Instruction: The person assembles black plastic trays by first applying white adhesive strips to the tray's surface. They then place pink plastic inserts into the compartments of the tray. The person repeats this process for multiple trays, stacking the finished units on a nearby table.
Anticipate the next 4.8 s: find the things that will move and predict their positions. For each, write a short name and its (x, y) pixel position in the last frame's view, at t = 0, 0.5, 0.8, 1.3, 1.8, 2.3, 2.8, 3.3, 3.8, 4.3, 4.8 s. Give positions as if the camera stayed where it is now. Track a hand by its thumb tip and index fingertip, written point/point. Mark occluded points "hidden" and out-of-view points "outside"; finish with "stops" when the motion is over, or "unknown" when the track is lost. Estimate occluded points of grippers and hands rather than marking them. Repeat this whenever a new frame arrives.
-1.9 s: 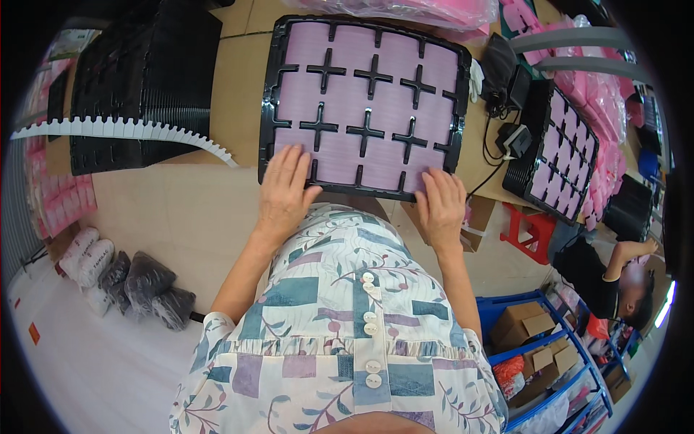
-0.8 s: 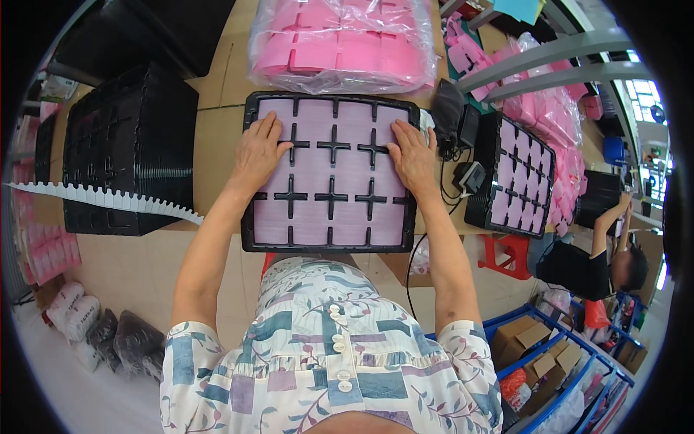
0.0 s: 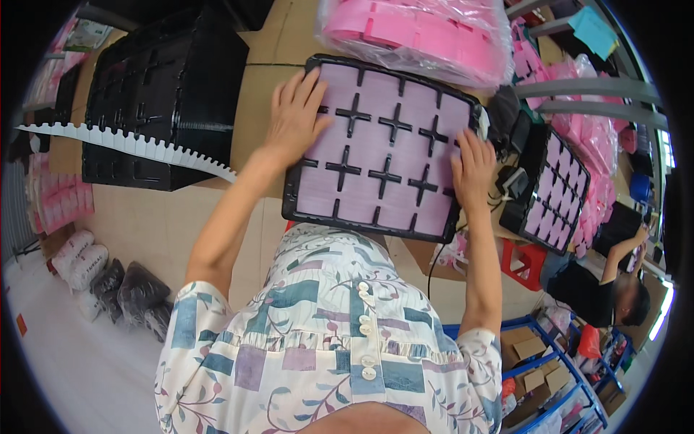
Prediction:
black tray lined with pink foam: (382, 149) (385, 146) (392, 148) (479, 164) (545, 207) (549, 194) (552, 189) (552, 191) (554, 189) (558, 199) (558, 199)
long white strip of adhesive tabs: (130, 145) (130, 145) (130, 145) (130, 145) (130, 145) (130, 145) (130, 145) (130, 145) (130, 145) (130, 145) (175, 165)
left hand: (331, 125)/(324, 87) (325, 181)/(290, 146) (322, 173)/(292, 142) (393, 187)/(380, 153) (508, 204)/(508, 178) (516, 210)/(518, 178) (521, 209)/(518, 179) (527, 208)/(516, 185) (527, 210)/(518, 188) (213, 164)/(195, 164) (243, 167)/(248, 167)
right hand: (454, 160)/(462, 139) (453, 207)/(466, 195) (465, 208)/(478, 196) (525, 230)/(535, 221) (556, 258)/(563, 253) (570, 235)/(575, 227) (571, 238)/(576, 230) (574, 239)/(580, 230) (574, 239)/(580, 234) (467, 185)/(461, 180) (301, 183)/(295, 173)

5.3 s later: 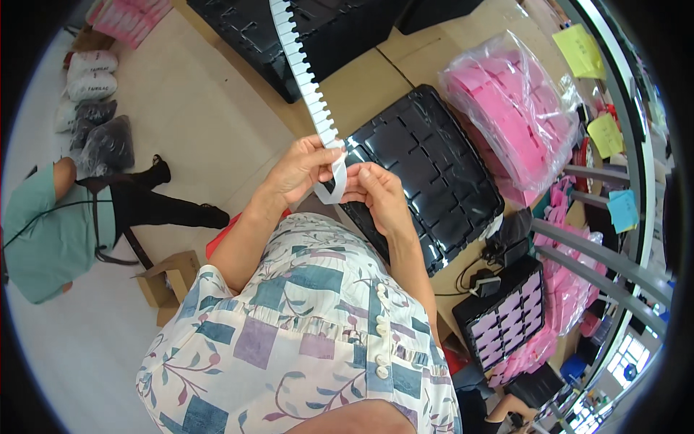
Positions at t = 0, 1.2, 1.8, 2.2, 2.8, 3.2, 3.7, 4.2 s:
long white strip of adhesive tabs: (306, 81) (291, 29) (290, 12) (341, 18) (328, 23) (328, 24) (322, 24) (323, 13)
small white adhesive tab: hidden hidden (428, 144) (422, 119) stops
left hand: (339, 152)/(344, 145) (367, 156)/(367, 153) (297, 143)/(300, 141) (351, 151)/(353, 151) (343, 144)/(344, 144) stops
right hand: (362, 167)/(345, 172) (364, 177)/(368, 179) (434, 147)/(435, 147) (427, 119)/(429, 121) (430, 114)/(432, 116) stops

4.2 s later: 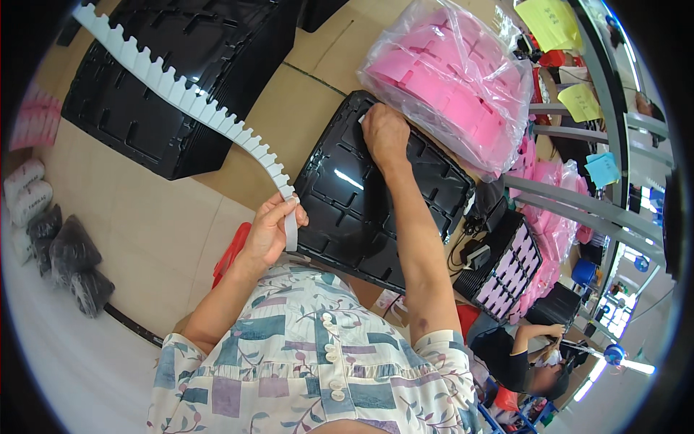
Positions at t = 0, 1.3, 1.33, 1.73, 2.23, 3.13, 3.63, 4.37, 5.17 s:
long white strip of adhesive tabs: (195, 102) (198, 106) (197, 109) (196, 120) (209, 106) (227, 130) (243, 132) (251, 138) (215, 142)
small white adhesive tab: (362, 119) (365, 124) (364, 123) (365, 124) (345, 214) hidden hidden hidden hidden
small white adhesive tab: hidden hidden hidden hidden hidden hidden (299, 225) (307, 225) (345, 232)
left hand: (294, 200)/(296, 200) (300, 201)/(304, 200) (300, 201)/(305, 200) (298, 203)/(303, 202) (304, 213)/(308, 208) (292, 199)/(297, 198) (261, 222)/(266, 220) (282, 209)/(287, 209) (314, 226)/(315, 221)
right hand: (370, 115)/(374, 117) (371, 120)/(374, 120) (371, 117)/(374, 117) (365, 126)/(374, 121) (350, 206)/(350, 200) (315, 239)/(317, 241) (304, 224)/(310, 223) (317, 227)/(319, 226) (324, 227)/(326, 222)

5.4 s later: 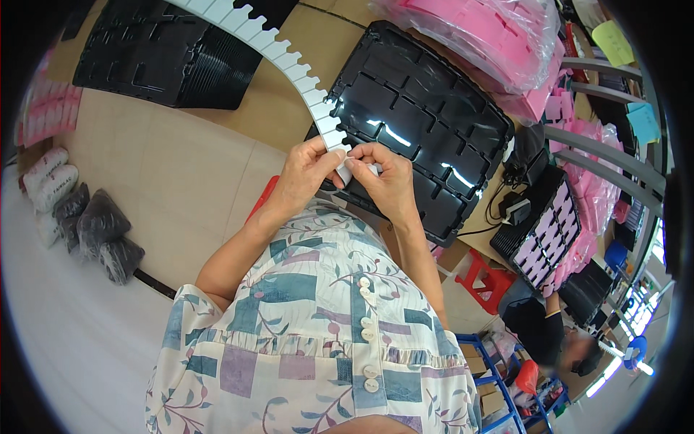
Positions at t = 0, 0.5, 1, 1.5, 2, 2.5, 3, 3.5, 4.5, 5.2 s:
long white strip of adhesive tabs: (278, 55) (260, 51) (270, 92) (265, 101) (264, 103) (269, 103) (260, 69) (271, 73) (281, 107) (276, 106)
small white adhesive tab: hidden (425, 161) (485, 125) (485, 127) (484, 128) (501, 142) hidden hidden hidden hidden
left hand: (342, 153)/(349, 152) (342, 159)/(349, 171) (355, 167)/(361, 183) (353, 166)/(359, 180) (352, 163)/(358, 175) (358, 169)/(362, 173) (368, 150)/(372, 151) (372, 154)/(380, 169) (363, 177)/(360, 182) (359, 169)/(359, 174)
right hand: (350, 163)/(354, 158) (433, 169)/(434, 166) (491, 126)/(495, 126) (492, 127)/(493, 125) (490, 129)/(494, 128) (499, 145)/(499, 150) (400, 161)/(395, 162) (383, 186)/(388, 183) (445, 213)/(447, 214) (440, 214)/(445, 217)

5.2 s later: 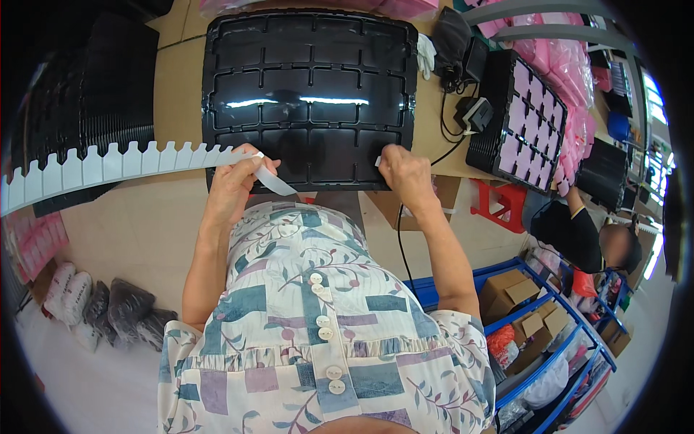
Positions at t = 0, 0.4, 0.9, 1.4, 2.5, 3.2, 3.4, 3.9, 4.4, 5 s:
long white strip of adhesive tabs: (136, 163) (139, 161) (19, 215) stops
clear bag of pink foam inserts: (293, 3) (293, 3) (293, 3) outside outside outside outside outside outside outside
pink slotted foam insert sheet: hidden hidden hidden hidden hidden hidden outside (364, 6) (426, 17) (442, 30)
left hand: (258, 160)/(261, 165) (252, 159)/(253, 160) (166, 239)/(160, 241) outside outside outside outside outside outside outside
right hand: (384, 158)/(389, 159) (397, 165)/(402, 168) (453, 193)/(453, 196) (456, 210)/(455, 209) outside outside outside outside outside outside

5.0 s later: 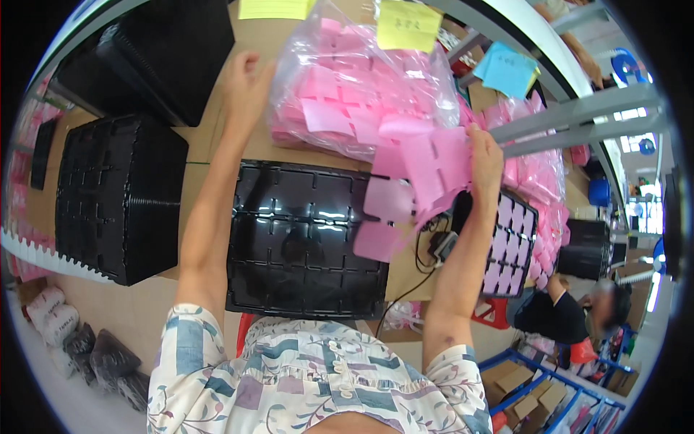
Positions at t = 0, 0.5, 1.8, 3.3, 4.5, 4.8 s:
pink slotted foam insert sheet: (418, 182) (388, 197) (341, 226) (319, 241) (309, 243) (308, 243)
left hand: (279, 70)/(263, 69) (316, 208)/(362, 241) (290, 253)/(290, 226) (236, 246)/(240, 241) (241, 275)/(235, 275) (244, 274)/(238, 276)
right hand: (475, 127)/(468, 135) (408, 231)/(421, 218) (393, 273)/(403, 259) (399, 272)/(397, 267) (373, 284)/(380, 286) (373, 283)/(382, 286)

